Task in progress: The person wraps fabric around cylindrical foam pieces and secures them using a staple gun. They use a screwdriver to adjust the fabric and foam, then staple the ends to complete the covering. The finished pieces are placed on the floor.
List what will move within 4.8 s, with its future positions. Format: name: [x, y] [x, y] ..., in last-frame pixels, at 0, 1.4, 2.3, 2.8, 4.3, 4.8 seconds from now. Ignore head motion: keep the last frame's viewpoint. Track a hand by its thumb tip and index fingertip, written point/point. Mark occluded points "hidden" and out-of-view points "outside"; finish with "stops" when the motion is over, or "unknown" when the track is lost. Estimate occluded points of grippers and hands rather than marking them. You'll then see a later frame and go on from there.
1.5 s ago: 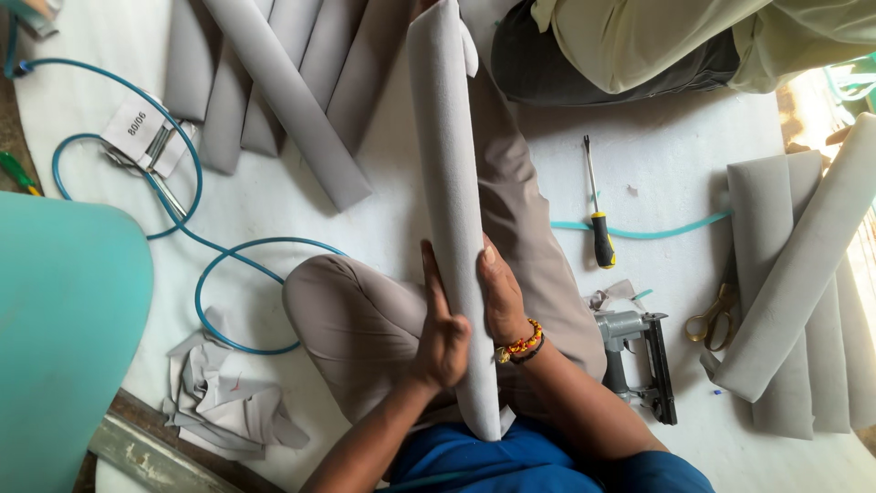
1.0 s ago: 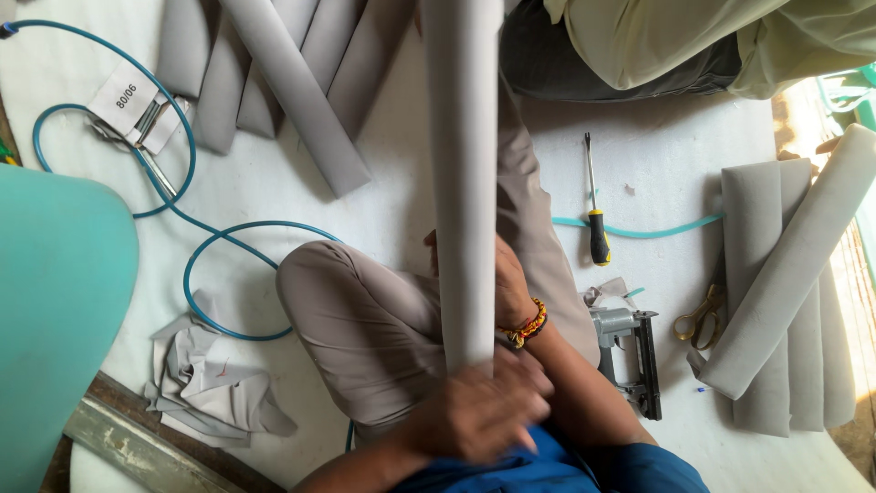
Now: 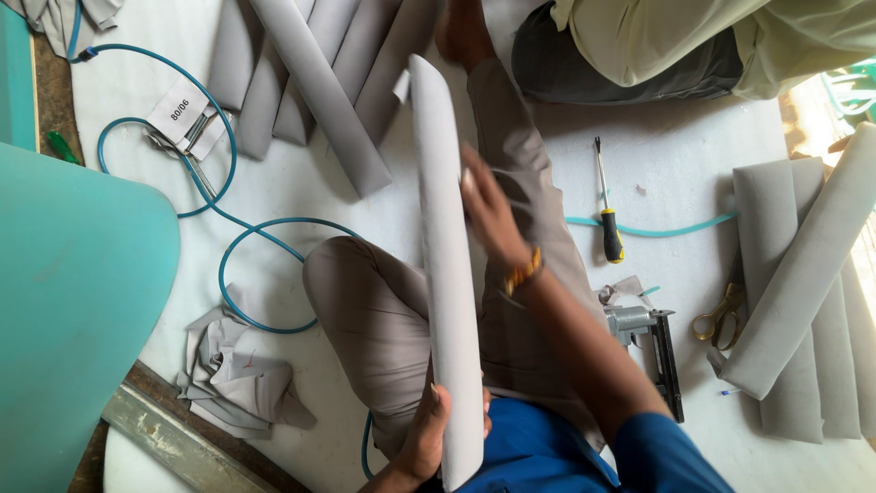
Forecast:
grey fabric-covered foam strip: [446, 267] [418, 296] [387, 295] [397, 304] [497, 242] [494, 137]
left hand: [433, 387]/[481, 376] [392, 368]/[446, 368] [373, 363]/[403, 345] [375, 370]/[412, 368] [507, 362]/[501, 350] [344, 153]/[319, 145]
right hand: [466, 186]/[462, 152] [436, 322]/[409, 300] [390, 298]/[376, 287] [390, 195]/[380, 186] [504, 325]/[526, 236] [491, 214]/[532, 140]

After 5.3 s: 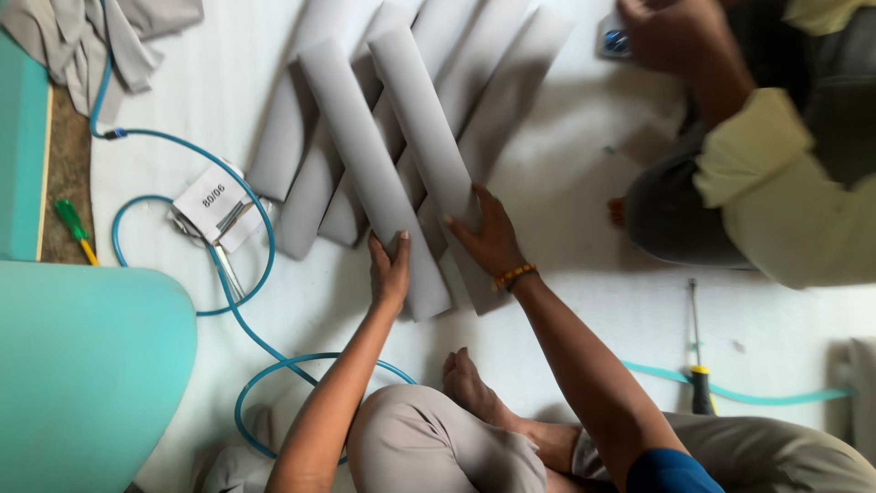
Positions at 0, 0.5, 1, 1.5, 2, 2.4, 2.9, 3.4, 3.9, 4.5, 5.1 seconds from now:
grey fabric-covered foam strip: [438, 164] [413, 154] [427, 175] [427, 181] [427, 183] [418, 168] [402, 64] outside outside [514, 242] outside
grey fabric-covered foam strip: [372, 178] [372, 165] [384, 187] [383, 189] [385, 190] [374, 177] [321, 81] outside outside [427, 144] [427, 144]
left hand: [406, 236]/[377, 227] [413, 236]/[388, 216] [418, 272]/[418, 254] [429, 285]/[425, 269] [429, 285]/[424, 268] [427, 293]/[420, 269] [412, 303]/[391, 256] [448, 382]/[420, 305] [421, 331]/[395, 260] [412, 312]/[400, 281] [359, 264]/[350, 245]
right hand: [445, 221]/[476, 179] [442, 222]/[462, 188] [466, 255]/[467, 230] [462, 270]/[466, 252] [463, 277]/[469, 257] [461, 284]/[464, 258] [460, 293]/[452, 244] [507, 362]/[491, 280] [506, 350]/[491, 274] [540, 334]/[535, 310] outside

